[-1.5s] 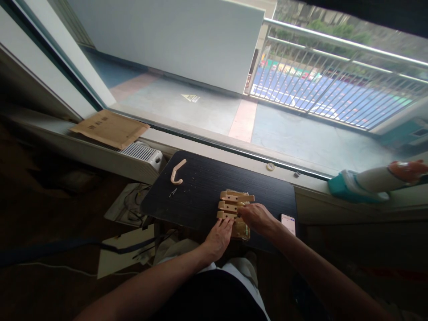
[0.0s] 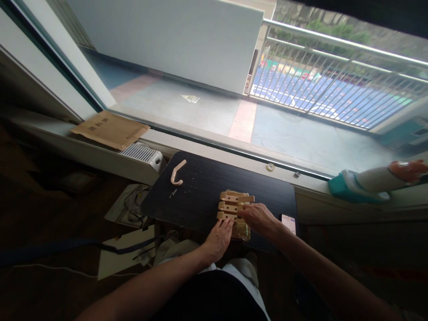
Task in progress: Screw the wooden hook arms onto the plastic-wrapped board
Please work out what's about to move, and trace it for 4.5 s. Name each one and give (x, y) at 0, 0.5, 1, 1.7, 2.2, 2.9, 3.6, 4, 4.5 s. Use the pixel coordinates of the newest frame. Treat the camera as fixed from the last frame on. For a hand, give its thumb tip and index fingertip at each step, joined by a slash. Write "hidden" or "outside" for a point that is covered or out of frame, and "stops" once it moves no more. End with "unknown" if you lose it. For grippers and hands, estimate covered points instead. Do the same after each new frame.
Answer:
right hand: (244, 215)/(241, 218) (244, 214)/(241, 216) (244, 215)/(242, 218) (245, 214)/(243, 217) (245, 215)/(244, 218) (241, 216)/(242, 221) (241, 209)/(242, 210) stops

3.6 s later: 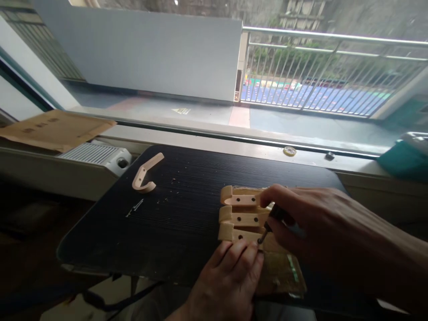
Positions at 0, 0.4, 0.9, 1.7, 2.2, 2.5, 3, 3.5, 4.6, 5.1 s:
small black-handled screwdriver: (270, 224) (269, 231) (265, 232) (266, 236) (267, 234) (267, 239) (270, 231) (267, 232) (265, 236) (269, 237)
left hand: (257, 297)/(265, 259) (256, 290)/(265, 248) (258, 286)/(264, 248) stops
right hand: (271, 214)/(272, 216) (274, 220)/(270, 216) (269, 220)/(268, 212) (266, 225)/(263, 212) (270, 220)/(269, 217) (272, 229)/(266, 221) (274, 221)/(267, 207) (271, 221)/(268, 215) (272, 228)/(267, 219) (272, 229)/(270, 217)

